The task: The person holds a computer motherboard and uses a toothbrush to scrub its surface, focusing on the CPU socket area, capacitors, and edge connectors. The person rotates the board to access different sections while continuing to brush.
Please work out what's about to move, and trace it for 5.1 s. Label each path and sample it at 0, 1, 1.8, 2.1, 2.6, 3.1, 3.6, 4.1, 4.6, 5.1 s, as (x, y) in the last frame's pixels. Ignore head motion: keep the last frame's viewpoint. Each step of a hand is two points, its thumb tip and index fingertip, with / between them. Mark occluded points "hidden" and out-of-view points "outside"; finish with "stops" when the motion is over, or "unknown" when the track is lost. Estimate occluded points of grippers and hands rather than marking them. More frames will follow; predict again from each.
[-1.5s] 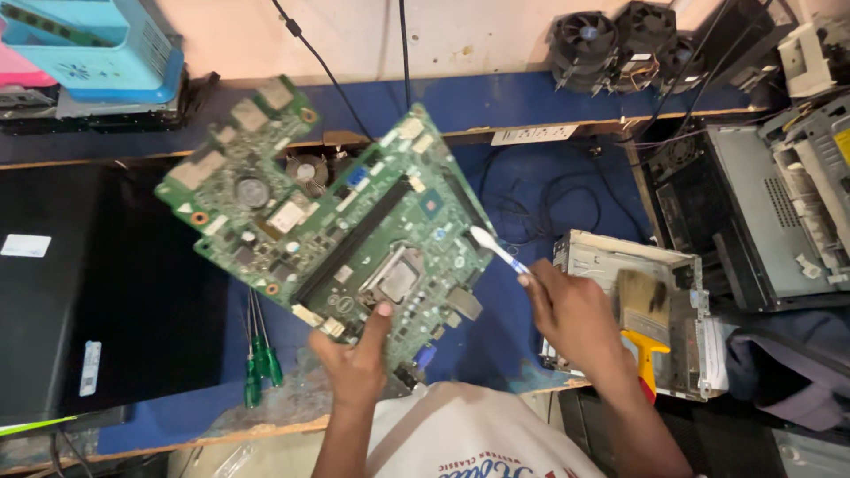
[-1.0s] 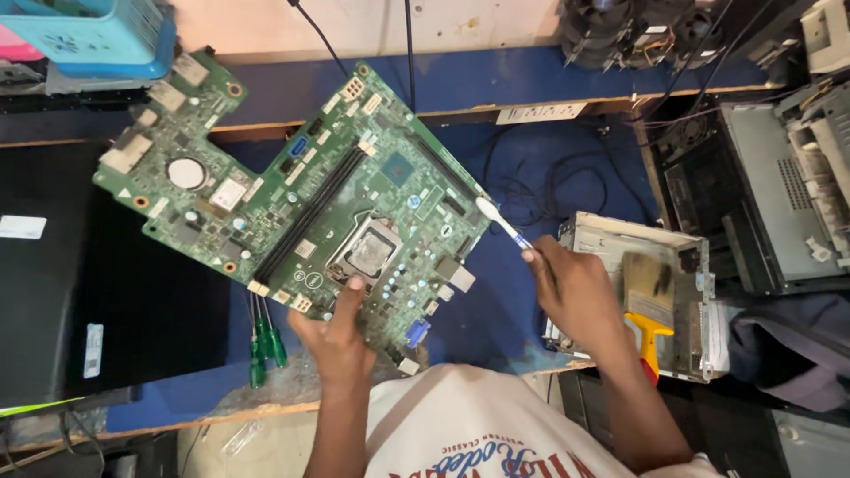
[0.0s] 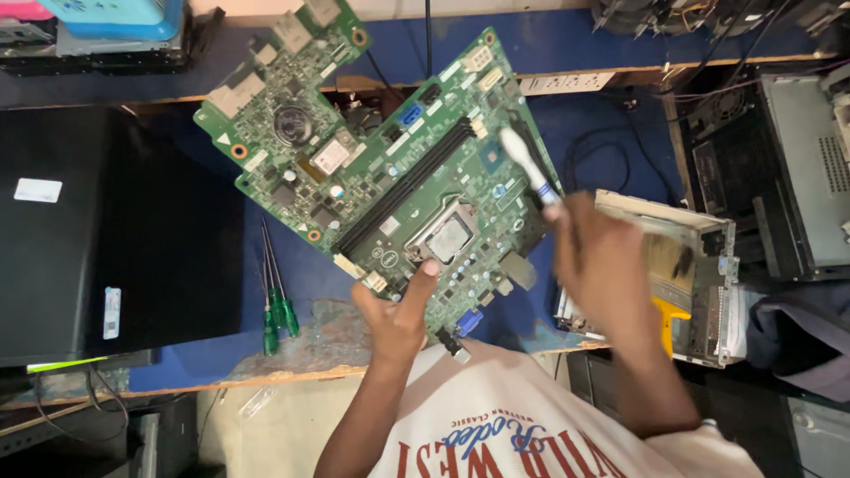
green computer motherboard: (394, 183) (410, 185) (423, 196) (439, 199) (434, 195) (425, 189) (444, 186) (461, 183) stops
white and blue toothbrush: (542, 187) (519, 209) (538, 208) (506, 231) (542, 195) (499, 216) (473, 243) (448, 249) (477, 216) (495, 231)
left hand: (430, 270)/(401, 256) (444, 275)/(445, 264) (458, 278)/(439, 262) (464, 278)/(454, 267) (454, 278)/(435, 264) (450, 277)/(426, 260) (458, 276)/(444, 258) (470, 273)/(446, 250) (465, 265)/(458, 252) (471, 268)/(463, 250)
right hand: (552, 217)/(553, 223) (530, 250)/(538, 261) (578, 218)/(599, 217) (524, 222)/(555, 199) (534, 203)/(576, 192) (508, 211)/(536, 206) (501, 238)/(529, 223) (480, 247)/(508, 226) (495, 212)/(538, 200) (510, 232)/(522, 211)

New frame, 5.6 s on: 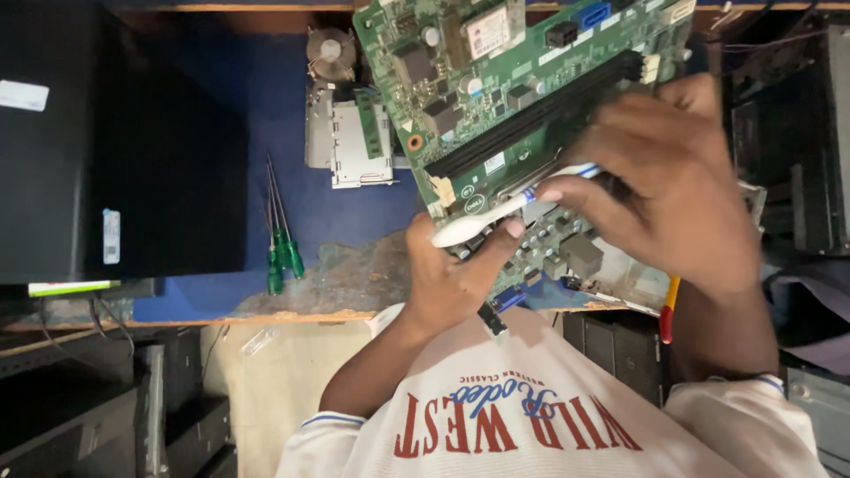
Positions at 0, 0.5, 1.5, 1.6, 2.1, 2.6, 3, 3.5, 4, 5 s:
green computer motherboard: (525, 117) (537, 130) (462, 117) (455, 119) (451, 121) (477, 108) (483, 116) (463, 116) (459, 98) (446, 96)
white and blue toothbrush: (521, 200) (541, 197) (565, 150) (653, 83) (577, 142) (493, 201) (497, 203) (507, 223) (524, 256) (529, 214)
left hand: (512, 230)/(511, 209) (519, 236)/(514, 207) (472, 227)/(460, 210) (469, 226)/(452, 209) (464, 227)/(443, 206) (401, 219)/(418, 188) (368, 225)/(461, 189) (391, 177)/(432, 141) (375, 165)/(426, 127) (373, 168)/(424, 131)
right hand: (550, 194)/(586, 176) (565, 197)/(604, 180) (598, 154)/(630, 147) (654, 105)/(670, 108) (616, 144)/(631, 143) (520, 202)/(559, 186) (504, 203)/(546, 177) (531, 222)/(562, 191) (536, 249)/(548, 216) (535, 215)/(553, 201)

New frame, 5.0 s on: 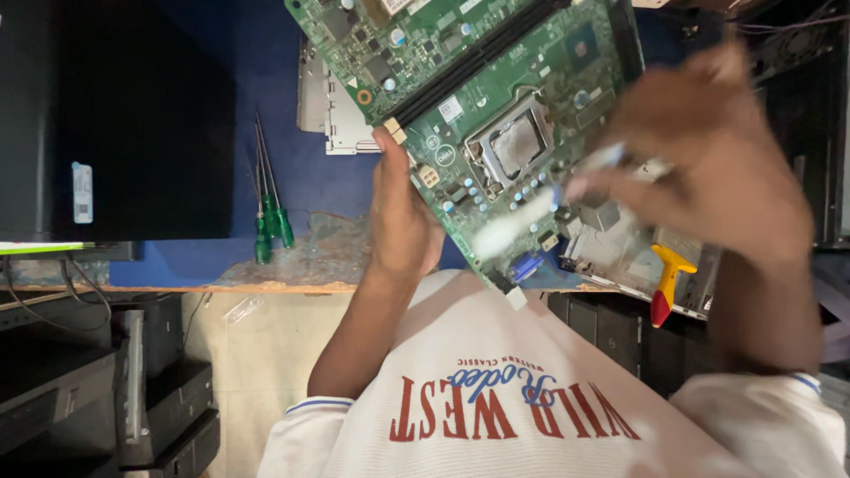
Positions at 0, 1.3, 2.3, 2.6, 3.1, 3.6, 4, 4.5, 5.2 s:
green computer motherboard: (465, 64) (501, 79) (400, 75) (392, 77) (391, 77) (367, 73) (406, 85) (427, 105) (463, 118)
white and blue toothbrush: (551, 199) (550, 185) (522, 255) (526, 259) (505, 226) (532, 234) (600, 202) (593, 187) (500, 246)
left hand: (381, 141)/(437, 103) (394, 164)/(449, 136) (387, 198)/(371, 178) (374, 199)/(369, 183) (386, 197)/(367, 169) (360, 196)/(339, 168) (365, 192)/(360, 182) (349, 208)/(373, 215) (389, 215)/(393, 211)
right hand: (558, 200)/(578, 186) (575, 191)/(601, 182) (524, 277)/(541, 272) (540, 285)/(554, 282) (524, 257)/(543, 239) (540, 264)/(560, 251) (625, 198)/(639, 190) (612, 193)/(652, 175) (524, 250)/(571, 216)

